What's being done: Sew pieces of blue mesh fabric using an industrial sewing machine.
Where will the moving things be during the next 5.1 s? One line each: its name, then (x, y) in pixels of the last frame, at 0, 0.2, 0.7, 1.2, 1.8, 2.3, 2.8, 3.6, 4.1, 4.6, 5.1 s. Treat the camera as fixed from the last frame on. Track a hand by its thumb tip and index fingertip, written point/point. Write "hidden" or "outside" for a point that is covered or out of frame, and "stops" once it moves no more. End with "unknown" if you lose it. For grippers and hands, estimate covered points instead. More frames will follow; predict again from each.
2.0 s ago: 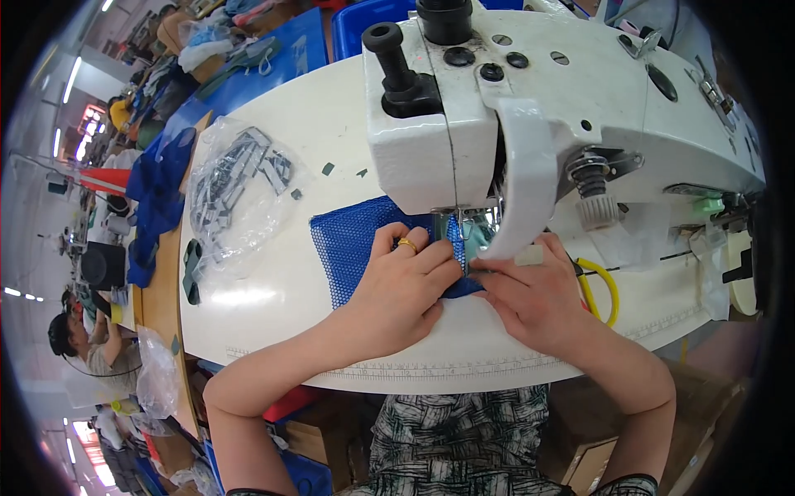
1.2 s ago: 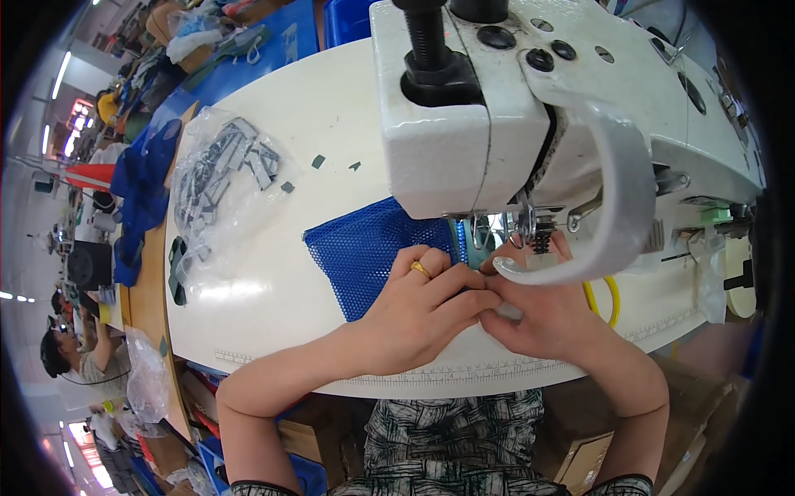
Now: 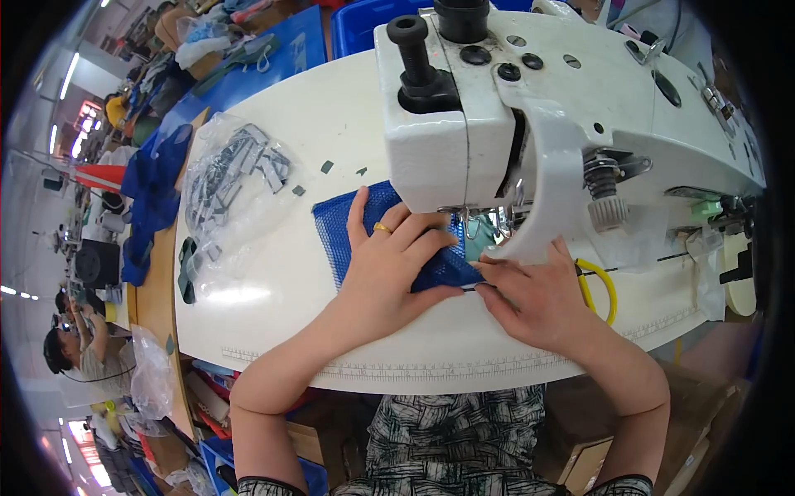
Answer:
blue mesh fabric pouch: (391, 238) (386, 253) (393, 248) (394, 250) (396, 239) (394, 240) (396, 240) (392, 225) (390, 217) stops
left hand: (449, 287)/(447, 254) (446, 311)/(463, 307) (434, 303)/(457, 278) (442, 309)/(473, 266) (440, 285)/(464, 252) (443, 289)/(455, 262) (443, 293)/(464, 253) (452, 280)/(460, 245) (455, 273)/(457, 239) (455, 268)/(453, 236) (460, 260)/(457, 232)
right hand: (488, 293)/(480, 270) (486, 302)/(479, 282) (485, 297)/(485, 278) (498, 293)/(490, 279) (502, 287)/(488, 264) (495, 285)/(481, 262) (494, 287)/(481, 268) (497, 277)/(482, 249) (495, 276)/(479, 246) (498, 273)/(482, 243) (489, 254)/(486, 244)

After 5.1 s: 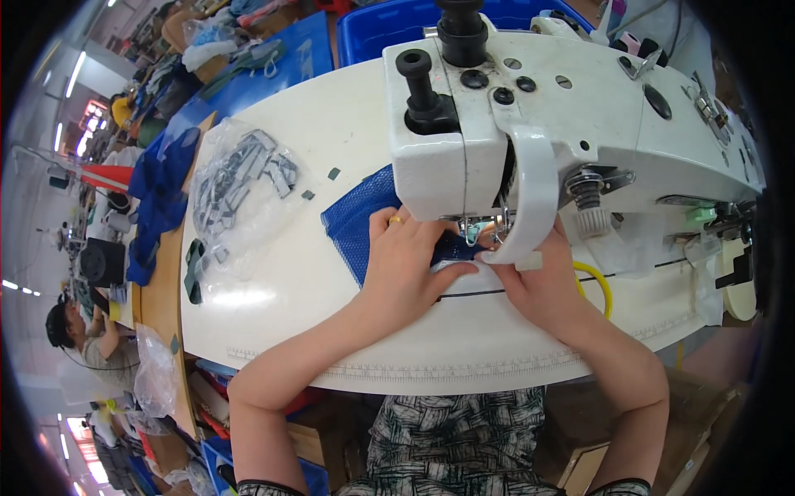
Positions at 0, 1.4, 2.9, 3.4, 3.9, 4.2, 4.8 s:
blue mesh fabric pouch: (393, 219) (383, 219) (384, 286) (381, 290) (350, 281) (359, 276) (366, 325)
left hand: (461, 266)/(458, 238) (434, 265)/(454, 242) (400, 236)/(390, 231) (359, 230)/(365, 248) (311, 324)/(316, 275) (351, 327)/(310, 257) (382, 400)/(323, 263)
right hand: (489, 260)/(486, 250) (504, 268)/(502, 250) (476, 309)/(472, 301) (493, 265)/(500, 267) (488, 286)/(492, 272) (390, 362)/(403, 267) (412, 322)/(390, 323)

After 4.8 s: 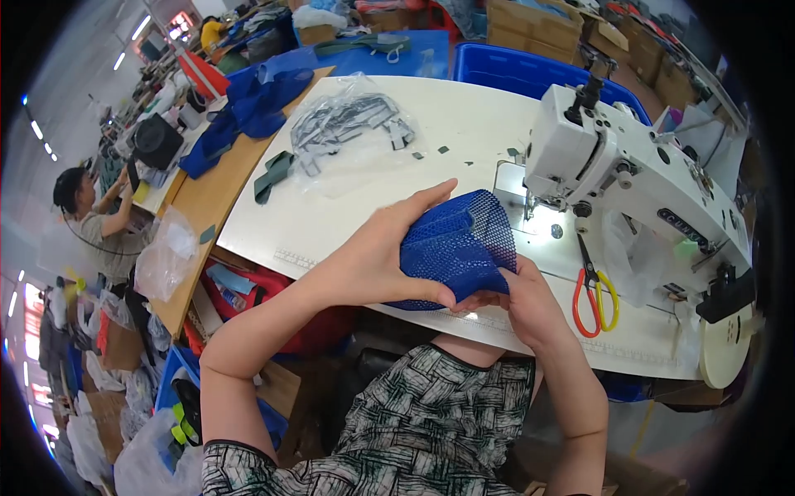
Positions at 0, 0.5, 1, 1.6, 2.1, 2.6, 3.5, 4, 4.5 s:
blue mesh fabric pouch: (455, 250) (437, 270) (461, 264) (464, 246) (477, 243) (432, 319) (436, 297) (433, 318) (432, 328)
left hand: (446, 316)/(452, 186) (457, 261)/(444, 243) (480, 262)/(508, 227) (484, 256)/(492, 248) (475, 217)/(483, 200) (463, 271)/(472, 251) (403, 234)/(395, 232) (404, 354)/(425, 293) (429, 293)/(379, 273)
right hand: (484, 265)/(463, 263) (489, 285)/(483, 268) (519, 291)/(520, 276) (523, 287)/(524, 272) (523, 288)/(520, 274) (511, 301)/(494, 281) (508, 306)/(519, 293) (509, 296)/(512, 281) (501, 315)/(505, 308)

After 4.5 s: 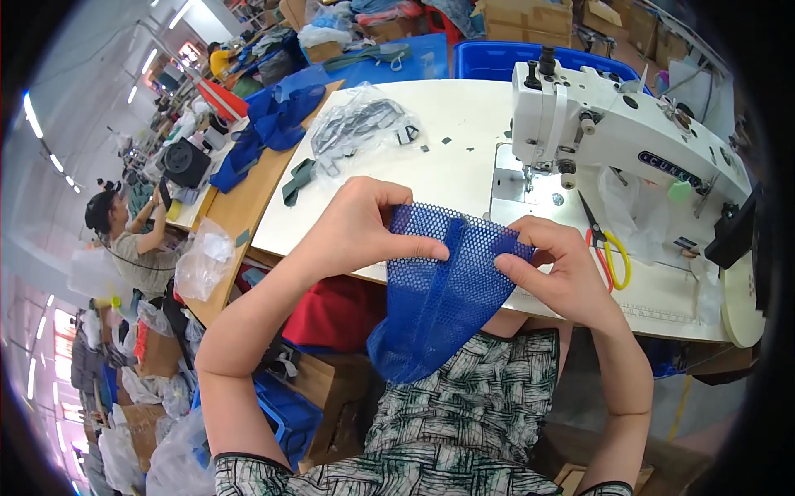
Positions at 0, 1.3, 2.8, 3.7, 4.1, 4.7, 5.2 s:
blue mesh fabric pouch: (440, 285) (451, 246) (467, 235) (473, 242) (445, 242) (462, 225) (466, 219)
left hand: (435, 255)/(390, 240) (438, 202)/(435, 188) (465, 170)/(465, 176) (450, 174)/(451, 172) (458, 179)/(450, 183) (512, 200)/(513, 194) (510, 216)/(525, 197)
right hand: (501, 268)/(505, 263) (512, 220)/(513, 203) (530, 233)/(537, 222) (543, 228)/(553, 205) (512, 255)/(522, 245) (511, 272)/(509, 257) (527, 284)/(516, 262)

